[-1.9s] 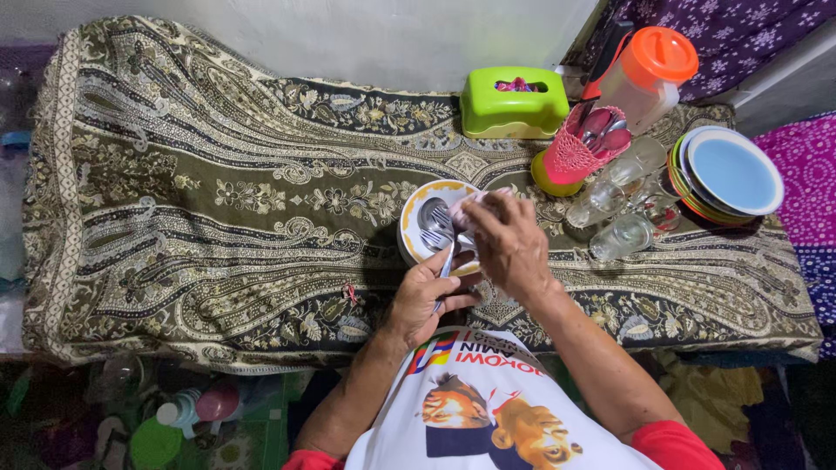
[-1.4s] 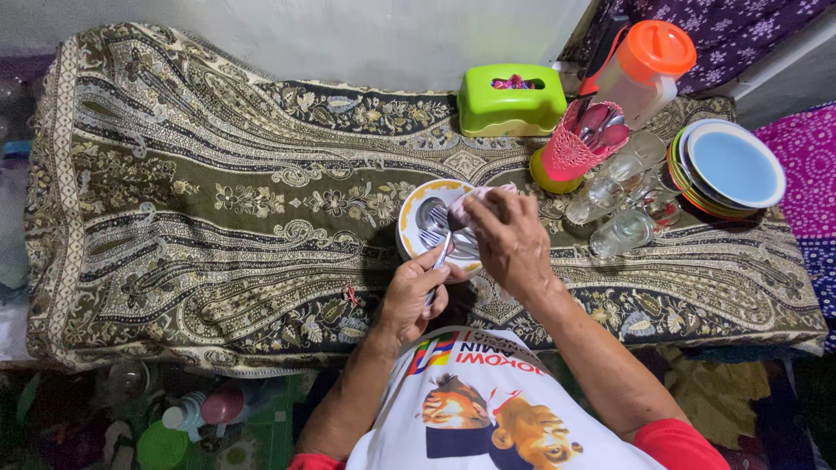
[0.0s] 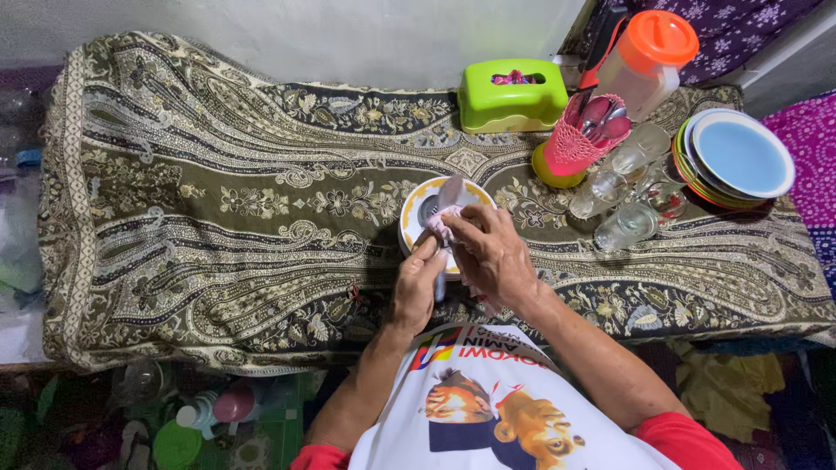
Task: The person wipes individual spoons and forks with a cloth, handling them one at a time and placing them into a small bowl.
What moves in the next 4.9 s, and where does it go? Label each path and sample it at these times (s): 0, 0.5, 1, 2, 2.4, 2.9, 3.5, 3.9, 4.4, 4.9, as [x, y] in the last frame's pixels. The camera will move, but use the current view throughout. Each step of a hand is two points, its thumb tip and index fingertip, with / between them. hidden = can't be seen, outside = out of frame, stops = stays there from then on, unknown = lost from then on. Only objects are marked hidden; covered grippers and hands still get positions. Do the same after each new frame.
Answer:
pink and white checked cloth: [447, 227] [424, 264] [459, 206] [468, 216] [509, 228] [447, 236] [446, 270] [481, 246] [583, 223] [585, 261]
metal spoon: [445, 217] [431, 211] [449, 248] [449, 251] [454, 239] [429, 253] [436, 222] [448, 238] [460, 255] [508, 250]
left hand: [445, 254]/[450, 235] [385, 230]/[434, 214] [455, 270]/[461, 235] [446, 265]/[455, 245] [432, 268]/[439, 253] [432, 261]/[438, 244] [395, 236]/[435, 228] [458, 276]/[457, 276] [456, 286]/[459, 274] [507, 282]/[508, 270]
right hand: [461, 248]/[443, 217] [442, 288]/[418, 263] [471, 233]/[457, 202] [467, 239]/[457, 205] [498, 201]/[500, 179] [452, 254]/[440, 220] [439, 299]/[426, 272] [470, 274]/[453, 243] [541, 220]/[537, 195] [534, 261]/[534, 241]

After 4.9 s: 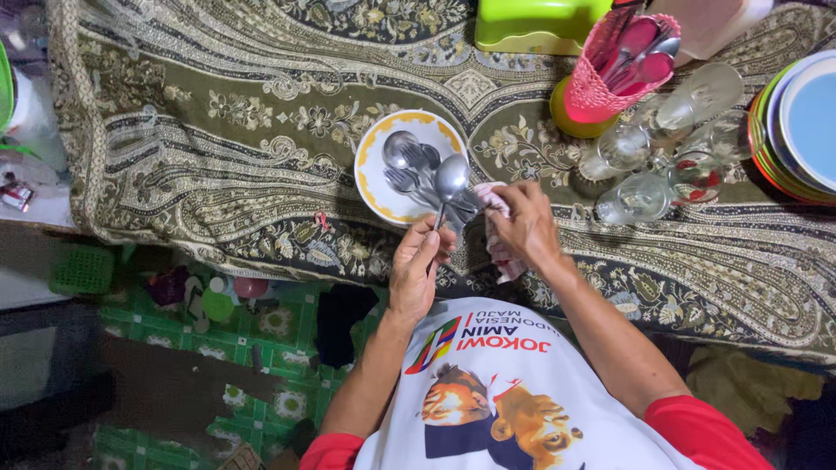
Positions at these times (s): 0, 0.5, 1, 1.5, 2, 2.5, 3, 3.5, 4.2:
pink and white checked cloth: [499, 231] [552, 226] [631, 213] [631, 213] [631, 213] [631, 213] [631, 213] [631, 213] [527, 220]
metal spoon: [444, 200] [496, 192] [595, 164] [663, 66] outside [649, 3] [637, 14] hidden hidden
left hand: [432, 235]/[441, 221] [487, 226]/[491, 212] [562, 198]/[581, 195] [641, 50]/[640, 30] outside outside outside/[620, 16] outside/[627, 5] [499, 139]/[497, 126]
right hand: [491, 212]/[498, 188] [525, 207]/[524, 187] [597, 164]/[586, 147] [709, 38]/[700, 21] outside outside [642, 26]/[640, 20] [652, 28]/[658, 15] [510, 192]/[513, 171]

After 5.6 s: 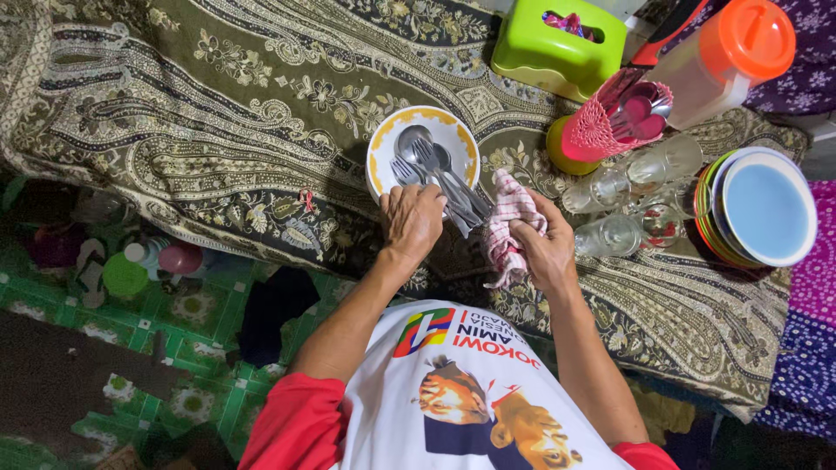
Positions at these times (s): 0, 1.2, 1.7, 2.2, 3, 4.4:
pink and white checked cloth: [509, 227] [491, 232] [493, 234] [531, 229] [524, 228] [480, 196]
left hand: [445, 200]/[436, 195] [436, 181]/[409, 158] [423, 184]/[404, 155] [451, 190]/[423, 168] [403, 193]/[402, 176] [428, 201]/[433, 178]
right hand: [513, 226]/[526, 192] [492, 226]/[495, 195] [494, 229]/[491, 199] [568, 204]/[514, 200] [525, 225]/[516, 194] [483, 207]/[493, 162]

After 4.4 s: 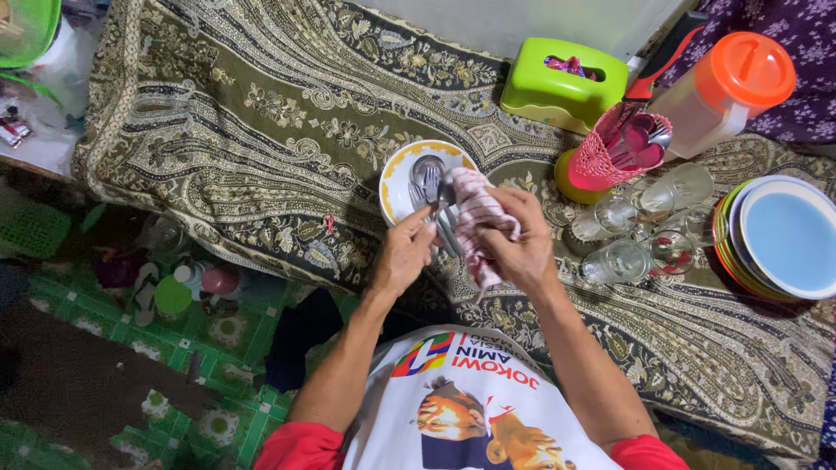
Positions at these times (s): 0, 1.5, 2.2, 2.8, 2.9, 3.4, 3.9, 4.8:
pink and white checked cloth: [478, 222] [469, 185] [418, 211] [409, 213] [424, 210] [407, 207] [406, 205] [431, 221]
metal spoon: [440, 202] [435, 205] [404, 218] [396, 224] [402, 225] [393, 212] [390, 216] [418, 203]
left hand: [433, 228]/[439, 208] [417, 230]/[426, 213] [402, 229]/[418, 214] [385, 236]/[405, 226] [389, 237]/[404, 223] [375, 224]/[392, 211] [379, 227]/[394, 207] [403, 214]/[409, 226]
right hand: [482, 233]/[490, 193] [479, 193]/[474, 155] [419, 227]/[414, 184] [403, 237]/[402, 195] [434, 224]/[425, 178] [396, 229]/[393, 181] [400, 209]/[400, 171] [429, 215]/[437, 165]

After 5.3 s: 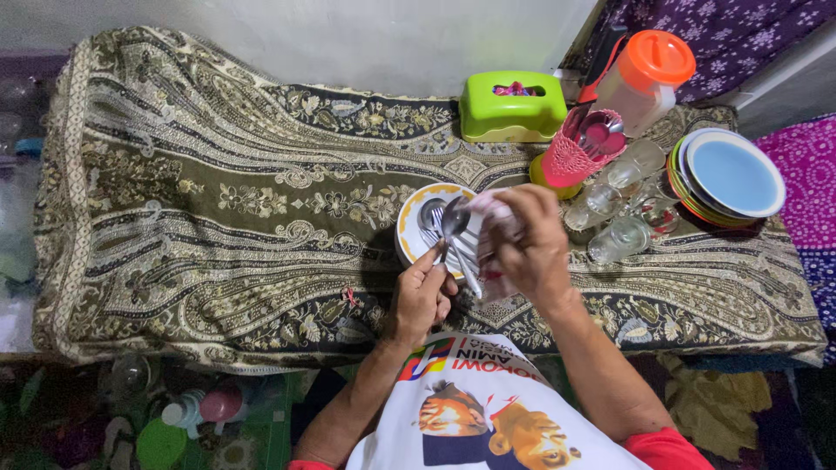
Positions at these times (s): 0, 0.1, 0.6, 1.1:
pink and white checked cloth: [492, 232] [471, 224] [466, 232] [474, 225]
metal spoon: [447, 236] [448, 250] [441, 250] [446, 256]
right hand: [499, 222]/[501, 192] [471, 240]/[471, 210] [468, 260]/[449, 228] [472, 261]/[455, 221]

